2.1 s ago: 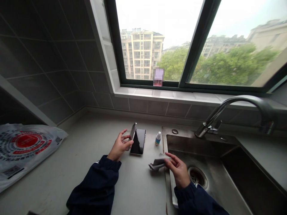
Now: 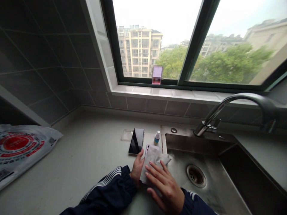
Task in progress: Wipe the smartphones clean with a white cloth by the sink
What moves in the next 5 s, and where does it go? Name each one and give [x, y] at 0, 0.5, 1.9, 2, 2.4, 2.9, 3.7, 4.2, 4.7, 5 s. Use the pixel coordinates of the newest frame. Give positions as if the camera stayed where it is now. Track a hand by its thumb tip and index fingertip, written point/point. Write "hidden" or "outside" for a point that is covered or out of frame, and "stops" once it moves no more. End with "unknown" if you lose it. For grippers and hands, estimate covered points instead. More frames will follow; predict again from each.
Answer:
lavender smartphone: [149, 165] [152, 175] [151, 169] [151, 170] [151, 165] [151, 168] [151, 173] [152, 178] [151, 173] [153, 167]
white cloth: [154, 164] [156, 158] [152, 160] [151, 162] [148, 165] [154, 158] [154, 158] [156, 159] [155, 162] [151, 167]
left hand: [146, 148]/[161, 153] [149, 153]/[161, 151] [144, 150]/[161, 153] [143, 149]/[161, 153] [141, 148]/[160, 153] [143, 149]/[159, 151] [145, 150]/[163, 155] [149, 152]/[166, 157] [145, 151]/[164, 160] [142, 149]/[164, 161]
right hand: [152, 188]/[145, 175] [156, 173]/[156, 155] [150, 186]/[149, 163] [149, 188]/[148, 164] [148, 192]/[146, 168] [149, 185]/[149, 162] [154, 178]/[151, 160] [152, 180]/[152, 159] [149, 193]/[144, 170] [148, 198]/[143, 177]

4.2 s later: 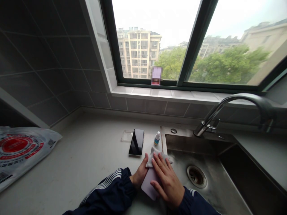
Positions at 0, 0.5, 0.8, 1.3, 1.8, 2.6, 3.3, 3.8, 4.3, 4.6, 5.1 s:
lavender smartphone: [152, 179] [151, 174] [153, 168] [153, 164] [153, 164] [152, 180] [151, 177] [151, 174] [151, 177] [151, 178] [152, 180]
white cloth: [157, 159] [155, 163] [151, 168] [148, 171] [146, 168] [159, 158] [156, 160] stops
left hand: [149, 153]/[166, 158] [146, 152]/[165, 161] [142, 150]/[164, 161] [139, 149]/[162, 162] [140, 149]/[165, 165] [149, 155]/[164, 156] [148, 153]/[165, 159] [146, 151]/[163, 157] [148, 152]/[164, 156] [148, 152]/[164, 156] [150, 154]/[165, 158]
right hand: [153, 181]/[152, 160] [150, 194]/[145, 171] [149, 200]/[143, 178] [151, 203]/[142, 182] [146, 209]/[142, 175] [154, 177]/[154, 158] [152, 182]/[152, 161] [152, 185]/[149, 164] [155, 176]/[153, 159] [155, 176]/[153, 159] unknown

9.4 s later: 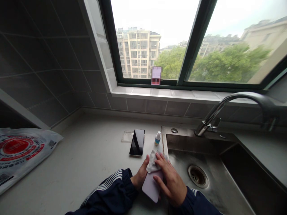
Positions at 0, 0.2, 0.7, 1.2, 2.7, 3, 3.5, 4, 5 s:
lavender smartphone: [153, 180] [154, 180] [152, 175] [147, 162] [154, 184] [153, 184] [154, 183] [154, 177] [150, 170]
white cloth: [156, 162] [155, 163] [153, 163] [149, 172] [157, 163] [158, 161] [157, 157] [162, 155] [159, 153]
left hand: [150, 154]/[166, 157] [150, 155]/[167, 157] [146, 152]/[163, 158] [137, 147]/[160, 154] [148, 160]/[167, 169] [151, 162]/[169, 178] [162, 180]/[167, 167] [160, 176]/[160, 154] [145, 151]/[159, 157]
right hand: [156, 176]/[155, 161] [156, 177]/[155, 161] [153, 187]/[149, 166] [154, 190]/[147, 179] [154, 184]/[150, 170] [158, 176]/[154, 163] [163, 169]/[161, 155] [167, 164]/[163, 155] [160, 174]/[159, 157]

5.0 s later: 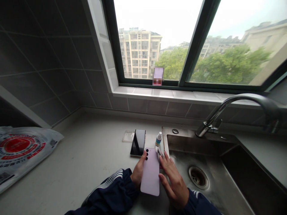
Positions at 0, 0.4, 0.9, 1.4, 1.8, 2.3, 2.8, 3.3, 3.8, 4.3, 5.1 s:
lavender smartphone: [151, 171] [149, 167] [147, 165] [146, 164] [147, 167] [145, 164] [147, 163] [152, 165] [150, 164] [151, 165] [157, 177]
white cloth: [160, 153] [157, 158] [152, 163] [152, 163] [153, 159] [151, 166] [147, 175] [148, 176] [150, 173] [153, 173] [152, 184]
left hand: [146, 151]/[160, 158] [143, 149]/[156, 151] [140, 148]/[152, 150] [139, 147]/[150, 145] [140, 148]/[152, 146] [136, 146]/[152, 147] [136, 147]/[155, 153] [141, 148]/[162, 159] [139, 148]/[158, 154] [138, 149]/[157, 151] [147, 154]/[166, 161]
right hand: [161, 175]/[161, 157] [160, 180]/[156, 164] [159, 185]/[152, 173] [159, 185]/[153, 170] [155, 189]/[154, 165] [159, 191]/[153, 174] [152, 199]/[144, 187] [151, 194]/[145, 187] [154, 189]/[147, 182] [154, 188]/[149, 176] [152, 188]/[148, 176]

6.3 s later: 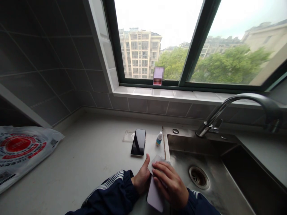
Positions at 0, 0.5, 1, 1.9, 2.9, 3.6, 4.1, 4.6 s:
white cloth: [158, 165] [158, 164] [156, 165] [154, 171] [158, 168] [156, 173] stops
right hand: [158, 179]/[152, 171] [159, 173]/[154, 163] [158, 180]/[151, 171] [160, 176]/[154, 167] [162, 171]/[161, 166] [158, 178]/[154, 173] [159, 175]/[154, 170] [159, 176]/[153, 170]

